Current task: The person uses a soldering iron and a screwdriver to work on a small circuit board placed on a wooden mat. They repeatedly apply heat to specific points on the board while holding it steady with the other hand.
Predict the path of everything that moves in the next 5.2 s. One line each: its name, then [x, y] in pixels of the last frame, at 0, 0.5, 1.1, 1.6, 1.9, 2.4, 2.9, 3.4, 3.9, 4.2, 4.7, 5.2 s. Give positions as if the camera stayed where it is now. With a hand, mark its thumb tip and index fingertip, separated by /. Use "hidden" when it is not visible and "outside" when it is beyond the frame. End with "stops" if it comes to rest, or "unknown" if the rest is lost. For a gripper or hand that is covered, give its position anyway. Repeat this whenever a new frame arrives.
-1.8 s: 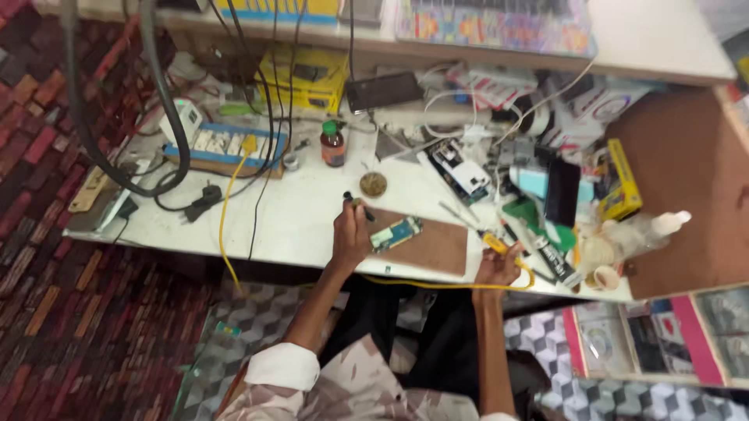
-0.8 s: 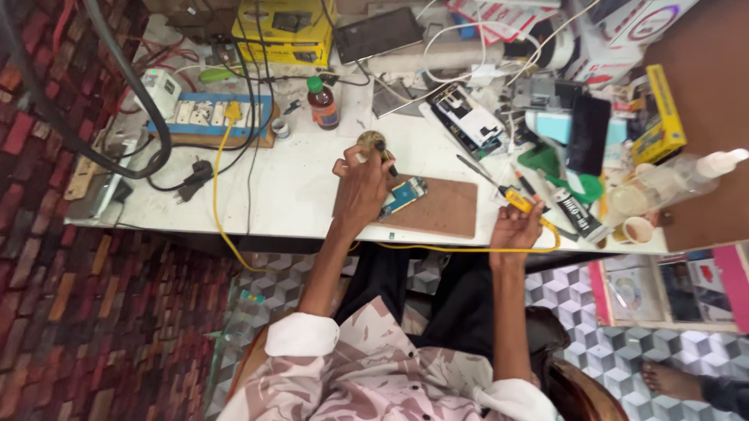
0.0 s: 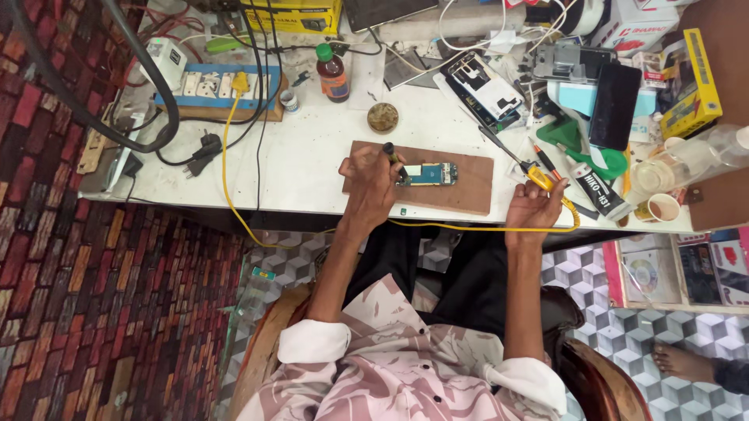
yellow soldering iron: [536, 174] [539, 177] [539, 179] [538, 181] [537, 181] [540, 189] [532, 195] [524, 196] [514, 185] [486, 167] [482, 152] [518, 191]
left hand: [399, 167]/[400, 160] [391, 159]/[392, 157] [408, 158]/[401, 155] [392, 154]/[392, 154] [395, 154]/[396, 155] [402, 160]/[397, 155] [403, 159]/[396, 158] [405, 162]/[399, 160] [400, 160]/[395, 161] stops
right hand: [570, 182]/[553, 182] [572, 183]/[556, 180] [571, 184]/[553, 185] [573, 187]/[556, 185] [571, 187]/[554, 185] [579, 195]/[559, 202] [563, 189]/[554, 201] [553, 188]/[549, 200] [544, 172]/[539, 190] [489, 148]/[505, 165] [478, 141]/[487, 149] [531, 197]/[532, 195]

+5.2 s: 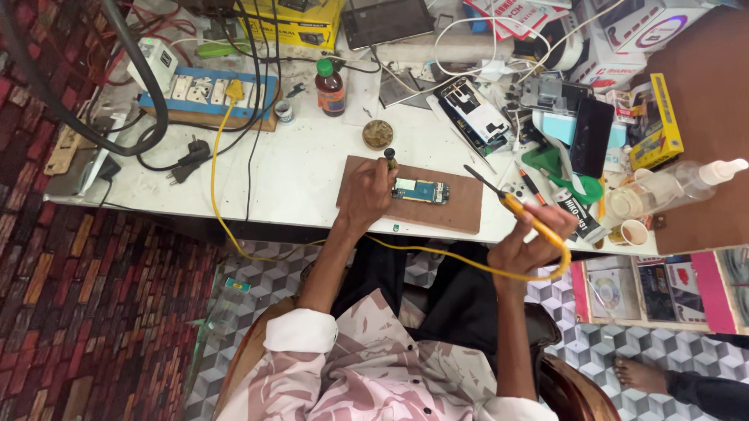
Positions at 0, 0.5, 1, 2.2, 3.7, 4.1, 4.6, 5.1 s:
yellow soldering iron: [514, 206] [495, 244] [477, 242] [465, 243] [471, 248] [502, 258] [448, 131] [434, 140]
right hand: [527, 211]/[526, 209] [502, 258]/[509, 249] [483, 255]/[488, 250] [466, 257]/[473, 248] [472, 263]/[481, 252] [499, 261]/[509, 253] [468, 127]/[455, 125] [454, 137]/[441, 132]

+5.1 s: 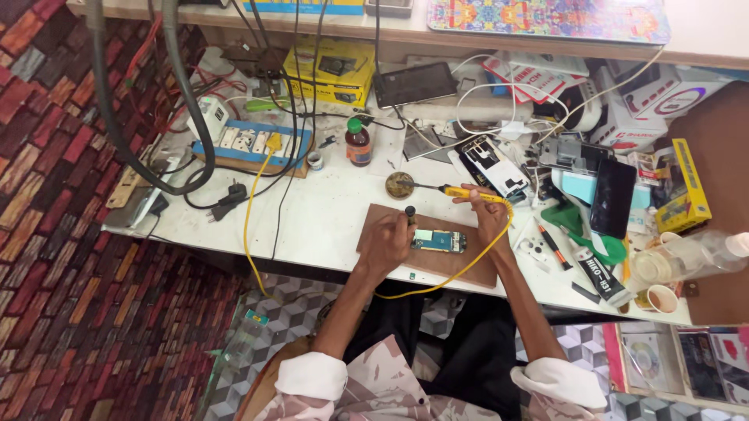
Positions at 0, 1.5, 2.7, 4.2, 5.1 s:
yellow soldering iron: [455, 192] [534, 217] [538, 252] [526, 256] [494, 232]
black and green screwdriver: [411, 219] [415, 221] [398, 208] stops
left hand: [415, 226]/[408, 216] [418, 228]/[409, 223] [403, 214]/[400, 211] stops
right hand: [474, 190]/[463, 185] [562, 237]/[543, 224] [565, 252]/[550, 256] [558, 256]/[541, 259] [496, 226]/[507, 227]

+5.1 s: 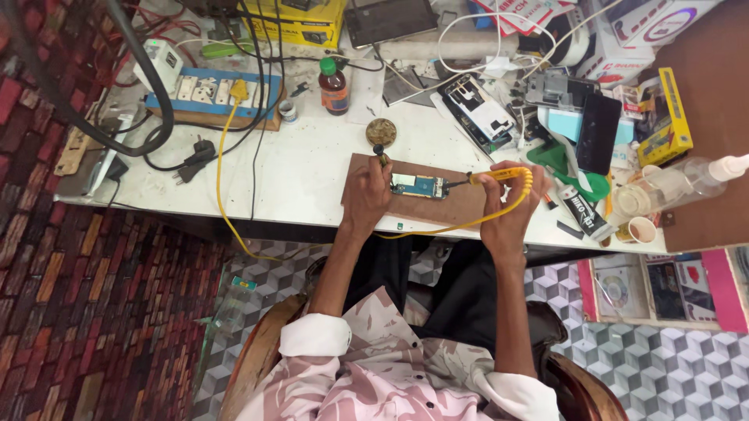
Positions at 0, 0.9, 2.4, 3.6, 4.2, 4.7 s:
yellow soldering iron: [482, 178] [482, 182] [497, 183] [513, 174] stops
black and green screwdriver: [383, 159] [384, 157] [362, 161] [385, 150] [388, 152] [416, 135]
left hand: [390, 166]/[384, 165] [391, 165]/[384, 162] [361, 157]/[362, 158] [386, 159]/[391, 153] [381, 168]/[390, 156] [409, 147]/[414, 125]
right hand: [484, 172]/[495, 172] [485, 178]/[496, 176] [523, 169]/[515, 179] [540, 157]/[526, 168] stops

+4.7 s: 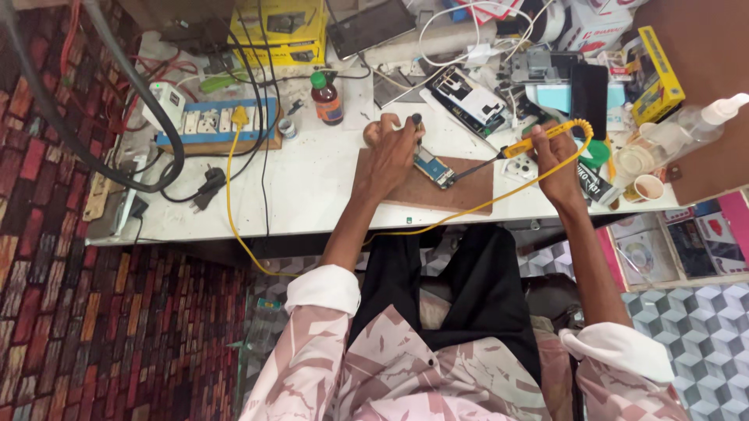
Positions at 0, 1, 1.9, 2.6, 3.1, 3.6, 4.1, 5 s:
yellow soldering iron: [516, 149] [534, 149] [529, 177] [529, 182] stops
black and green screwdriver: [418, 127] [380, 155] [394, 163] [371, 165] [381, 156] [363, 156] [370, 156] [373, 162]
small blue circuit board: [432, 166] [421, 177] [426, 173] [419, 177] stops
left hand: [413, 139]/[414, 118] [385, 157]/[388, 158] [398, 166]/[395, 164] [369, 154]/[375, 163] [383, 154]/[385, 155] [359, 147]/[369, 152] [372, 155]/[376, 154] [378, 172]/[380, 172]
right hand: [536, 126]/[527, 141] [572, 136]/[553, 146] [561, 171]/[543, 175] [561, 174]/[544, 178] [563, 174]/[546, 180] stops

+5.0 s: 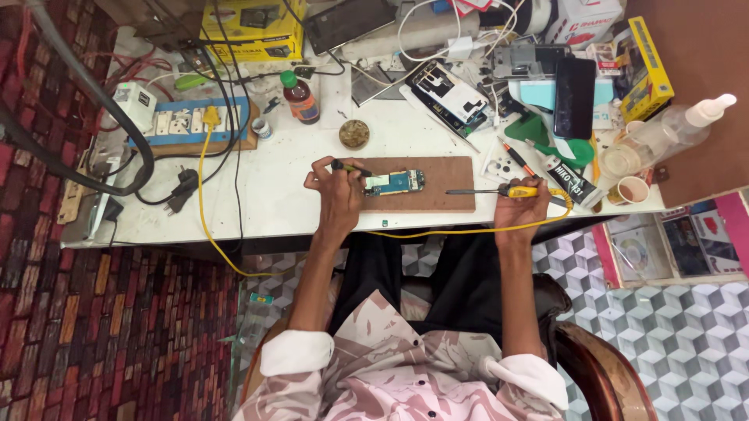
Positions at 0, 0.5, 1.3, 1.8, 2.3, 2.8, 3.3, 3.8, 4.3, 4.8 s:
yellow soldering iron: [518, 191] [521, 192] [499, 177] [483, 166] [466, 152] [460, 141] [457, 143] [464, 148] [465, 154] [466, 155]
black and green screwdriver: [351, 168] [367, 175] [372, 181] [362, 170] [363, 169] [361, 165] [359, 162] [356, 157] [357, 161] [366, 163]
left hand: [357, 178]/[358, 179] [371, 177]/[370, 174] [376, 181]/[372, 181] [370, 176]/[369, 175] [372, 176]/[369, 169] [369, 174]/[369, 168] [369, 171]/[368, 169] [367, 168]/[367, 162] stops
right hand: [548, 180]/[536, 187] [551, 182]/[539, 187] [543, 170]/[520, 171] [517, 153]/[501, 162] [478, 132]/[482, 127] [458, 132]/[502, 100] [463, 130]/[470, 130] [464, 146]/[469, 142] [464, 153]/[472, 146] [467, 153]/[470, 149]

